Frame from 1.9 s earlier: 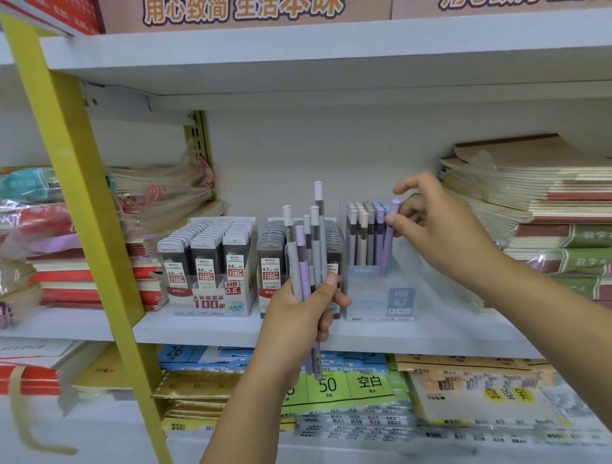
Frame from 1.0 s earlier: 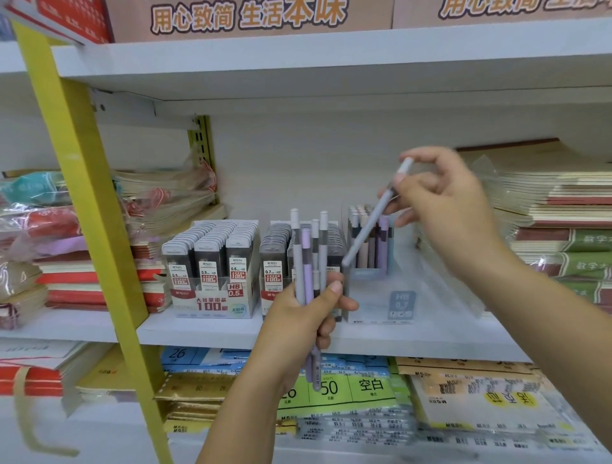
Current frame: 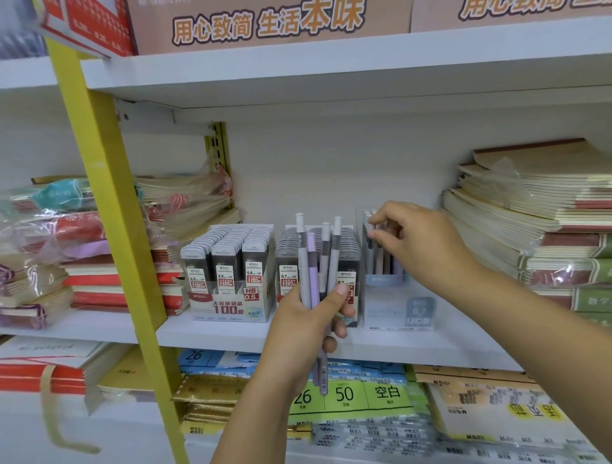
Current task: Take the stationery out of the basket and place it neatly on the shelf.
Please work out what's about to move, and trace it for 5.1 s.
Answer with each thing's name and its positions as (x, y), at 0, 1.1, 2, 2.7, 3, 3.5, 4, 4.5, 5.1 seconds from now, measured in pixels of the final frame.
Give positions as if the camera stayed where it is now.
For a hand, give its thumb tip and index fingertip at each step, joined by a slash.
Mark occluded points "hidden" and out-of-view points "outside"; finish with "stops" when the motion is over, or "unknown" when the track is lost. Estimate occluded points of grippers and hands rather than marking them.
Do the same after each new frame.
bunch of white, grey and purple pencils: (316, 279) (313, 287) (317, 291) (309, 292) (311, 294) (315, 296) (328, 305) (318, 301) (315, 301)
white mechanical pencil: (334, 263) (385, 244) (374, 248) (373, 251) hidden hidden hidden hidden hidden
white mechanical pencil: hidden (335, 269) (347, 268) (395, 232) (381, 246) (373, 253) hidden hidden hidden
white mechanical pencil: (304, 268) (304, 269) (307, 271) (300, 267) (309, 267) (314, 268) (344, 267) (397, 231) (384, 248)
left hand: (343, 284)/(342, 299) (337, 282)/(336, 285) (345, 286)/(348, 291) (330, 277)/(325, 297) (331, 292)/(327, 301) (336, 288)/(331, 300) (359, 300)/(362, 310) (342, 287)/(346, 317) (339, 289)/(345, 300)
right hand: (368, 232)/(370, 223) (377, 227)/(393, 209) (381, 219)/(370, 208) (402, 203)/(399, 186) (374, 229)/(372, 218) (360, 246)/(376, 232) (350, 234)/(351, 230) (406, 203)/(416, 186) (377, 233)/(386, 214)

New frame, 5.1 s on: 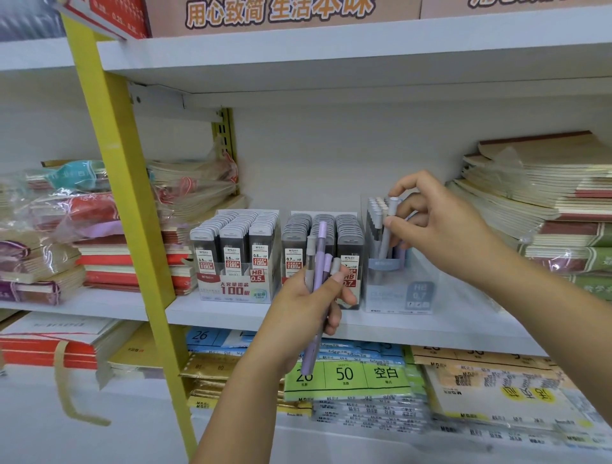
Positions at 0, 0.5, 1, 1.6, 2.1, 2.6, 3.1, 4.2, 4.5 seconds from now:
bunch of white, grey and purple pencils: (319, 282) (328, 282) (336, 280) (328, 278) (330, 278) (331, 276) (339, 277) (334, 276) (333, 275)
grey mechanical pencil: (332, 287) (338, 301) (381, 258) (403, 232) (396, 238) stops
purple mechanical pencil: hidden hidden hidden hidden (332, 302) (333, 304) (359, 280) (413, 237) (407, 244)
purple mechanical pencil: (319, 263) (328, 258) (340, 261) (336, 257) (331, 257) (334, 254) (348, 257) stops
grey mechanical pencil: hidden (315, 267) (332, 267) (325, 267) (325, 267) (324, 266) (334, 267) (328, 270) (327, 269)
left hand: (343, 271)/(348, 283) (349, 266)/(363, 265) (359, 270)/(369, 285) (342, 283)/(357, 270) (343, 275)/(356, 273) (344, 271)/(360, 267) (359, 274)/(374, 272) (343, 269)/(362, 269) (343, 268)/(363, 268)
right hand: (381, 219)/(390, 199) (367, 245)/(357, 235) (390, 227)/(388, 215) (398, 211)/(413, 195) (388, 216)/(404, 201) (402, 205)/(401, 203) (380, 222)/(374, 223) (413, 217)/(424, 200) (404, 226)/(412, 212)

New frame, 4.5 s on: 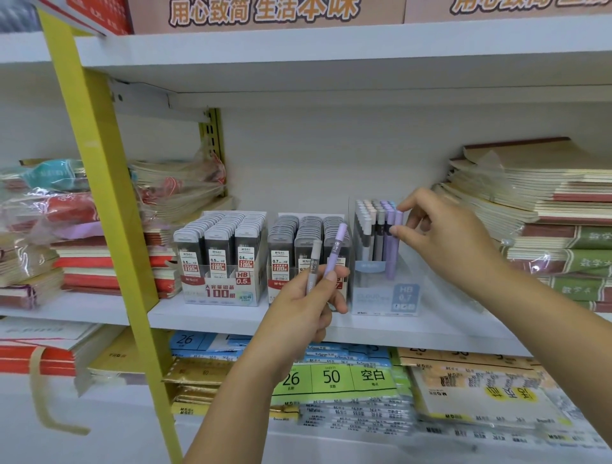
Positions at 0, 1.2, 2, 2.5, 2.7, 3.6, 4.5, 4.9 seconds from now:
purple mechanical pencil: (331, 263) (400, 238) (394, 250) (394, 245) (393, 243) (393, 243) (393, 243) hidden
grey mechanical pencil: (313, 271) (341, 265) (345, 267) (367, 260) (414, 214) (377, 238) (381, 243) hidden
left hand: (329, 271)/(349, 271) (343, 269)/(357, 276) (345, 270)/(356, 274) (367, 267)/(382, 263) (356, 259)/(347, 235) (354, 281)/(353, 251) (339, 290)/(338, 252) outside
right hand: (390, 228)/(398, 215) (406, 219)/(404, 199) (391, 231)/(397, 219) (366, 244)/(358, 222) (437, 174)/(442, 152) (379, 218)/(386, 208) (405, 251)/(420, 210) outside

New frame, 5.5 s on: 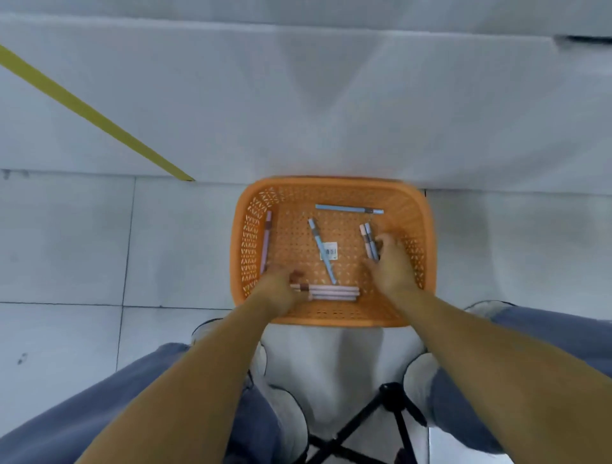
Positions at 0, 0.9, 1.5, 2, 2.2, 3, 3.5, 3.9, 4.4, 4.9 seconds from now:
bunch of pink and blue pencils: (370, 245) (330, 279) (331, 277) (331, 275) (340, 261) (390, 263) (393, 242) (570, 258) hidden hidden
purple mechanical pencil: (266, 242) (266, 242) (277, 246) (289, 253) (294, 252) (337, 224) (343, 244) (372, 198) hidden hidden
blue mechanical pencil: (349, 209) (349, 209) (349, 209) (349, 209) (349, 209) (356, 226) (363, 232) (425, 149) hidden hidden
left hand: (312, 299)/(302, 276) (294, 288)/(296, 279) (285, 260)/(268, 229) (291, 258)/(289, 248) (293, 257)/(296, 247) (338, 232)/(338, 221) (355, 255)/(365, 252) (437, 206)/(465, 175) unknown
right hand: (366, 259)/(372, 244) (330, 290)/(328, 275) (330, 287)/(336, 267) (333, 287)/(338, 268) (342, 274)/(350, 262) (375, 254)/(372, 257) (373, 227)/(367, 228) (456, 163)/(413, 153) unknown

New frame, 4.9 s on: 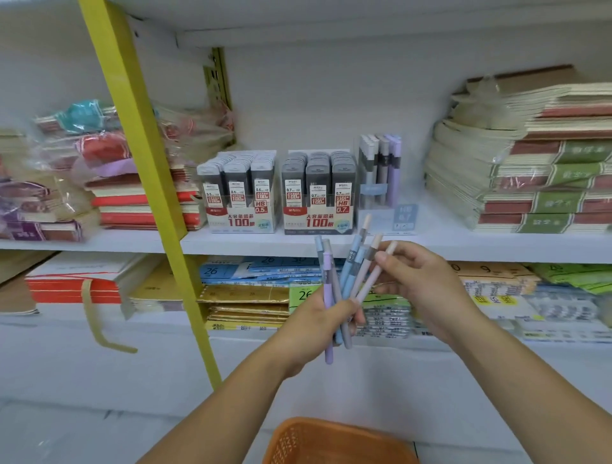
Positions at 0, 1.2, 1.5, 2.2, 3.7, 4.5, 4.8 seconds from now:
bunch of pink and blue pencils: (344, 287) (335, 198) (337, 196) (342, 203) (334, 204) (320, 200) (318, 201)
purple mechanical pencil: (328, 301) (326, 216) (327, 215) (333, 217) (323, 227) (314, 227) (312, 228)
pale pink mechanical pencil: (375, 275) (382, 164) (379, 168) hidden hidden hidden hidden
pale pink mechanical pencil: hidden (347, 187) (349, 185) (365, 181) (376, 177) (367, 171) (367, 171)
pale pink mechanical pencil: hidden (333, 166) (336, 164) (347, 166) (348, 171) (390, 142) (380, 159)
left hand: (359, 297)/(367, 314) (351, 206)/(365, 205) (352, 207)/(362, 203) (358, 209)/(362, 208) (346, 212)/(356, 207) (336, 206)/(343, 213) (332, 213)/(341, 209)
right hand: (375, 255)/(368, 251) (382, 147)/(388, 127) (382, 143)/(383, 134) (367, 154)/(365, 135) (376, 147)/(377, 140) (400, 119)/(400, 102) (380, 145)/(378, 130)

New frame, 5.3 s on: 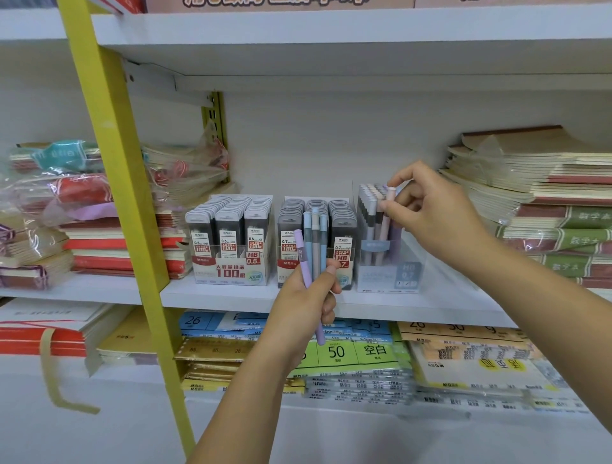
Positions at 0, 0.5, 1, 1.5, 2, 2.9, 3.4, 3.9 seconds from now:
bunch of pink and blue pencils: (316, 256) (333, 257) (337, 260) (339, 258) (336, 258) (345, 262) (328, 256) (332, 258)
purple mechanical pencil: (308, 282) (321, 284) (322, 285) (325, 284) (323, 284) (337, 285) (322, 280) (322, 281)
blue mechanical pencil: hidden (341, 253) (431, 192) (415, 210) (411, 220) hidden hidden hidden
blue mechanical pencil: hidden hidden (344, 250) (347, 249) (344, 250) (365, 249) (429, 198) (412, 224)
left hand: (330, 266)/(339, 266) (349, 271)/(360, 267) (349, 268)/(366, 268) (349, 267)/(364, 264) (346, 265)/(361, 262) (365, 268)/(383, 266) (344, 259)/(351, 264) (344, 260)/(359, 258)
right hand: (378, 203)/(390, 189) (373, 213)/(369, 207) (455, 158)/(468, 148) (416, 193)/(430, 185) (409, 203)/(417, 187) (365, 232)/(361, 205) (433, 178)/(436, 155) (406, 208)/(416, 184)

